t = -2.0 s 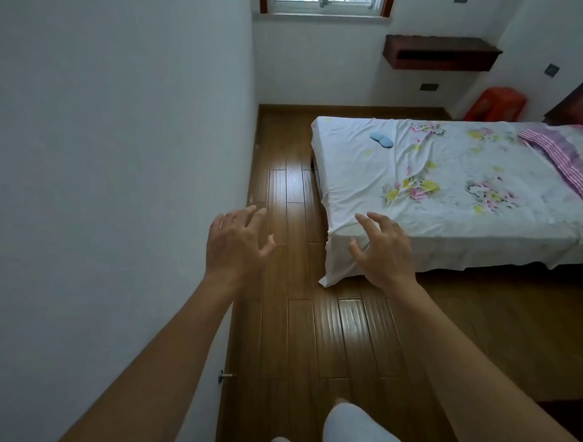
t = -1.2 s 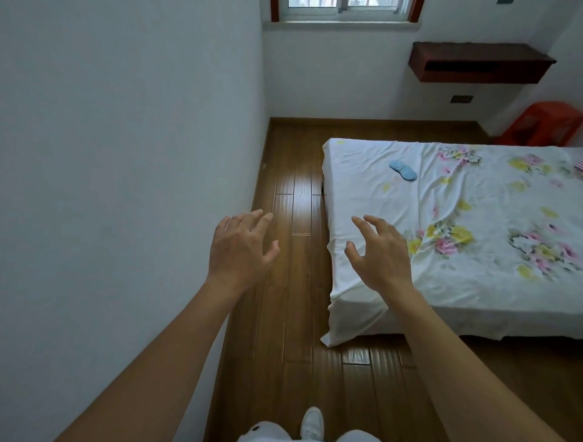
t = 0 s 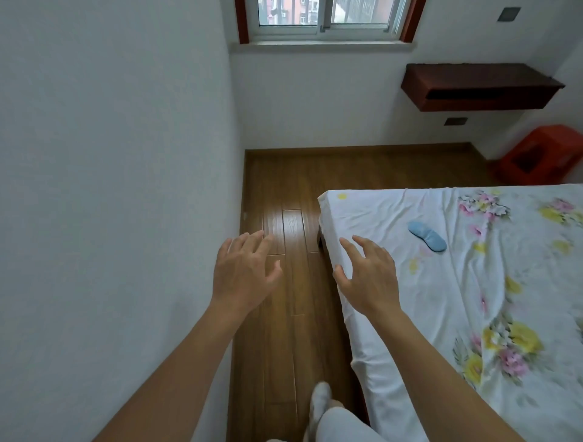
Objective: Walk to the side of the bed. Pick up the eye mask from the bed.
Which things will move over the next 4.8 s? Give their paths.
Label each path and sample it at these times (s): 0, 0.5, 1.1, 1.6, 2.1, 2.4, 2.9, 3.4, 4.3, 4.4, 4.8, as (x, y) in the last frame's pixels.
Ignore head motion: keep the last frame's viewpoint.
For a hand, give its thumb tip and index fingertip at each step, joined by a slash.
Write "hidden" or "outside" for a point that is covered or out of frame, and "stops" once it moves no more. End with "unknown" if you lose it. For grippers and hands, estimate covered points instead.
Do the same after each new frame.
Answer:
light blue eye mask with black backing: (427, 236) (427, 236) (427, 236) (427, 236) (427, 236) (427, 236) (427, 236) (431, 238) (454, 197) (460, 185) (467, 137)
left hand: (277, 263)/(269, 239) (286, 164)/(279, 151) (335, 120)/(333, 111) (372, 110)/(375, 108) (407, 133)/(415, 130) (417, 155)/(426, 153) (418, 210)/(425, 208) (421, 238)/(430, 233) (445, 196)/(448, 202) (454, 183)/(457, 189) (460, 135)/(462, 141)
right hand: (336, 265)/(344, 242) (322, 176)/(327, 164) (362, 137)/(370, 133) (394, 140)/(405, 139) (424, 162)/(440, 162) (437, 181)/(451, 180) (433, 231)/(445, 229) (426, 250)/(439, 241) (472, 192)/(469, 197) (475, 179)/(476, 182) (479, 131)/(485, 131)

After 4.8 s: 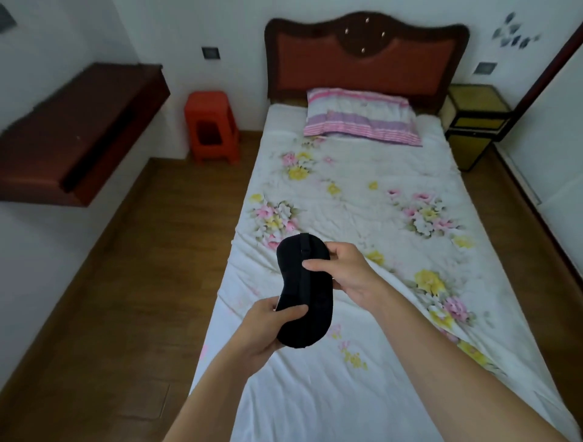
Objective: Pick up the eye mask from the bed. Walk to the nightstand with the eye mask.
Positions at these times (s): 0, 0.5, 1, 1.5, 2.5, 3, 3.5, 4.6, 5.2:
light blue eye mask with black backing: (305, 290) (282, 325) (289, 328) (284, 323) outside outside hidden outside outside
left hand: (307, 309)/(312, 305) (289, 323)/(298, 310) (292, 324)/(302, 308) (290, 329)/(289, 310) outside outside unknown
right hand: (303, 267)/(302, 254) (312, 323)/(287, 319) (328, 325)/(298, 311) (336, 320)/(324, 316) outside outside unknown

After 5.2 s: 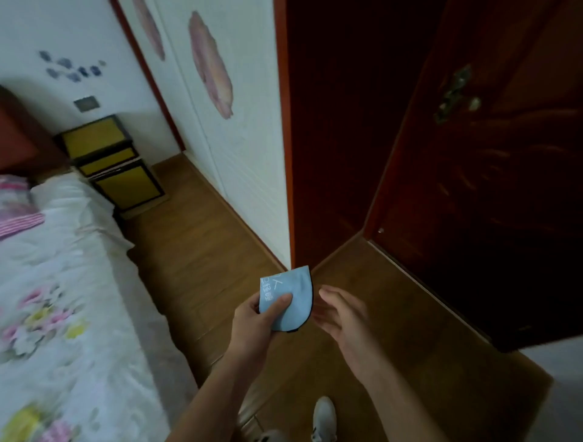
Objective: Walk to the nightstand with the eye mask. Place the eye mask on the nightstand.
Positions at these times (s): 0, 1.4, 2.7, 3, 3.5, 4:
light blue eye mask with black backing: (287, 298) (59, 158) (31, 80) (35, 83) (67, 113) (84, 135)
left hand: (290, 300)/(285, 293) (55, 152)/(61, 160) (29, 77)/(34, 82) (31, 79)/(37, 86) (63, 111)/(65, 117) (81, 134)/(79, 136)
right hand: (319, 294)/(313, 290) (82, 151)/(80, 158) (53, 79)/(56, 85) (54, 78)/(57, 81) (84, 113)/(89, 112) (100, 139)/(104, 136)

